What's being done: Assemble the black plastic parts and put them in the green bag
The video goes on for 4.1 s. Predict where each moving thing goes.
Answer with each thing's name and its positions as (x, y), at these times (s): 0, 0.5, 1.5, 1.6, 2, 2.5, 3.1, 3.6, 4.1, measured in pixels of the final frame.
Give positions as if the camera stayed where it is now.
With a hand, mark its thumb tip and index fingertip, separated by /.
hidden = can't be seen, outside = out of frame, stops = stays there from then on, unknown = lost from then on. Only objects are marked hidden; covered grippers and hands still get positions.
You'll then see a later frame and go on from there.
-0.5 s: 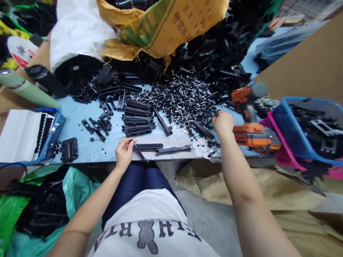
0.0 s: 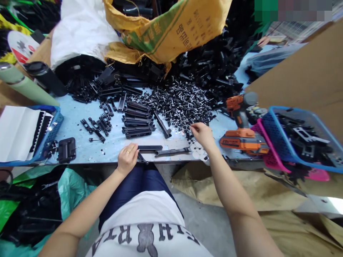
orange cordless drill: (242, 126) (242, 126) (242, 126) (242, 126) (242, 126) (242, 126) (220, 123) (198, 119) (178, 124)
hinged black plastic assembly: (155, 151) (155, 151) (164, 170) (168, 191) (173, 203) (136, 140) hidden hidden hidden
left hand: (137, 151)/(139, 146) (136, 152)/(139, 145) (156, 166)/(147, 165) (155, 182)/(149, 181) (156, 215)/(170, 181) (148, 119)/(138, 112) (146, 121)/(139, 113) stops
right hand: (191, 128)/(189, 127) (175, 137)/(173, 134) (173, 178)/(180, 167) (185, 201)/(184, 183) (148, 165)/(148, 161) (233, 123)/(245, 121) unknown

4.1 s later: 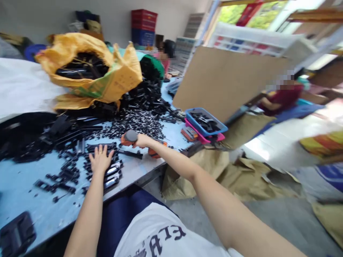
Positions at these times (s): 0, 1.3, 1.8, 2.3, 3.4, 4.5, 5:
orange cordless drill: (140, 143) hidden (106, 132) (89, 130) (85, 150) (81, 175) (104, 152)
left hand: (112, 152)/(106, 146) (117, 151)/(107, 145) (118, 151)/(112, 147) (120, 152)/(112, 147) (121, 170)/(111, 160) (119, 171)/(110, 161) (120, 185)/(109, 167)

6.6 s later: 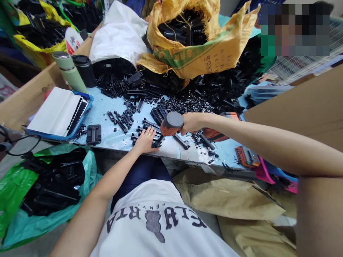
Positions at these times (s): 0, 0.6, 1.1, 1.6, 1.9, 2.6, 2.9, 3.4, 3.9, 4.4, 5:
orange cordless drill: (193, 126) (187, 135) (240, 148) (242, 144) stops
bunch of assembled black plastic parts: (153, 128) (153, 128) (153, 128) (153, 128) (153, 128) (152, 129) (150, 131) (149, 130) (151, 133) (153, 138) (44, 192)
left hand: (159, 151)/(156, 131) (158, 151)/(157, 134) (160, 149)/(159, 133) (162, 147)/(159, 146) (160, 147)/(161, 146) (157, 153)/(157, 149) (148, 144)/(147, 146) (145, 143)/(146, 145) (148, 139)/(149, 140) (151, 139)/(146, 138) (35, 183)/(35, 183)
right hand: (181, 137)/(182, 133) (178, 145)/(176, 143) (228, 136)/(229, 135) (241, 131)/(246, 135) (230, 121)/(235, 116) (157, 120)/(165, 107) (155, 118)/(160, 107) (146, 107)/(155, 102) (150, 119)/(151, 118) (150, 138)/(146, 133) (52, 194)/(60, 178)

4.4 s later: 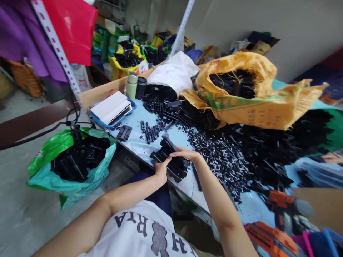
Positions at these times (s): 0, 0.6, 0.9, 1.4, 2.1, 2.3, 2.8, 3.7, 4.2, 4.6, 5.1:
green plastic bag: (74, 163) (74, 163) (77, 161) (54, 160) (85, 161) stops
bunch of assembled black plastic parts: (171, 158) (75, 156) (79, 157) hidden hidden hidden hidden hidden hidden hidden hidden
long black plastic channel: (197, 178) (197, 178) (197, 178) (197, 178) (197, 178) (195, 167) (243, 166) (255, 174) stops
flat black plastic bar: hidden hidden hidden hidden hidden hidden hidden (186, 173) (185, 172) (187, 172) (176, 172)
small black plastic link: hidden hidden hidden hidden hidden (151, 137) (151, 131) (170, 163) (183, 163) (188, 166) hidden
left hand: (171, 158)/(165, 155) (76, 146)/(75, 146) (66, 137)/(55, 135) (36, 119)/(21, 120) (114, 152)/(112, 152) (147, 146)/(143, 146) (153, 142)/(151, 137) (168, 164)/(171, 163) (184, 165)/(186, 159) (188, 167)/(192, 161) (177, 172)/(186, 173)
right hand: (171, 156)/(168, 151) (81, 159)/(89, 152) (105, 177)/(104, 166) (91, 158)/(93, 161) (159, 168)/(157, 164) (191, 171)/(193, 166) (237, 162)/(241, 157) (191, 177)/(193, 168) (190, 167)/(187, 157) (188, 174)/(191, 161) (248, 168)/(251, 165)

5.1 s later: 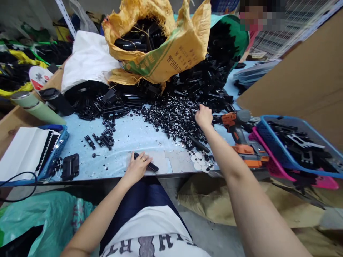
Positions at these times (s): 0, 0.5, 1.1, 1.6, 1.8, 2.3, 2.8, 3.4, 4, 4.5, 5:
long black plastic channel: (204, 114) (199, 120) (160, 171) (159, 169) (157, 170) (157, 165) (160, 162) stops
flat black plastic bar: (147, 163) (139, 162) (138, 163) (136, 163) (136, 163) (134, 165) (140, 161) stops
left hand: (145, 165)/(153, 159) (150, 160)/(148, 150) (151, 165)/(152, 157) (154, 178)/(150, 160) (154, 178)/(150, 160) (155, 174)/(148, 161) (94, 155)/(93, 154) (116, 161)/(118, 160) (124, 161)/(126, 159) (125, 164)/(128, 159) (127, 165)/(129, 159)
right hand: (197, 114)/(198, 109) (184, 124)/(186, 121) (161, 174)/(162, 170) (157, 174)/(160, 170) (156, 173)/(159, 170) (155, 168)/(159, 165) (121, 134)/(120, 131) (140, 122)/(140, 121) (156, 143)/(157, 142) (178, 176)/(178, 174) (214, 174)/(216, 178)

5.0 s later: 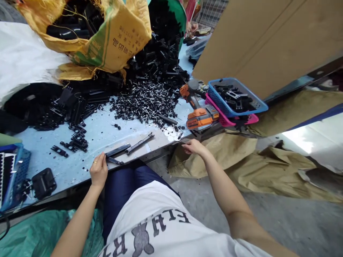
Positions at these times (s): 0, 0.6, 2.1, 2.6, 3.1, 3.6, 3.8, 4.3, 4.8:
long black plastic channel: (140, 143) (140, 143) (150, 186) (124, 141) (115, 129) stops
flat black plastic bar: (118, 150) (120, 150) (142, 192) (120, 141) (113, 126) stops
flat black plastic bar: hidden hidden hidden hidden (99, 99) (110, 117) (129, 136) (126, 143) (121, 144)
small black plastic link: hidden hidden hidden hidden (77, 113) (88, 116) (90, 135) (115, 144) (109, 143)
left hand: (105, 158)/(106, 153) (104, 158)/(105, 153) (125, 182)/(136, 175) (130, 139)/(121, 133) (88, 116)/(87, 115) (89, 120)/(87, 119) (91, 137)/(93, 136) (114, 147)/(114, 140) (110, 146)/(110, 138)
right hand: (183, 139)/(185, 142) (131, 138)/(131, 139) (137, 176)/(128, 172) (113, 111)/(114, 110) (99, 102)/(99, 102) (109, 123)/(108, 115) (124, 140)/(123, 133) (124, 141)/(120, 137) (116, 139)/(111, 134)

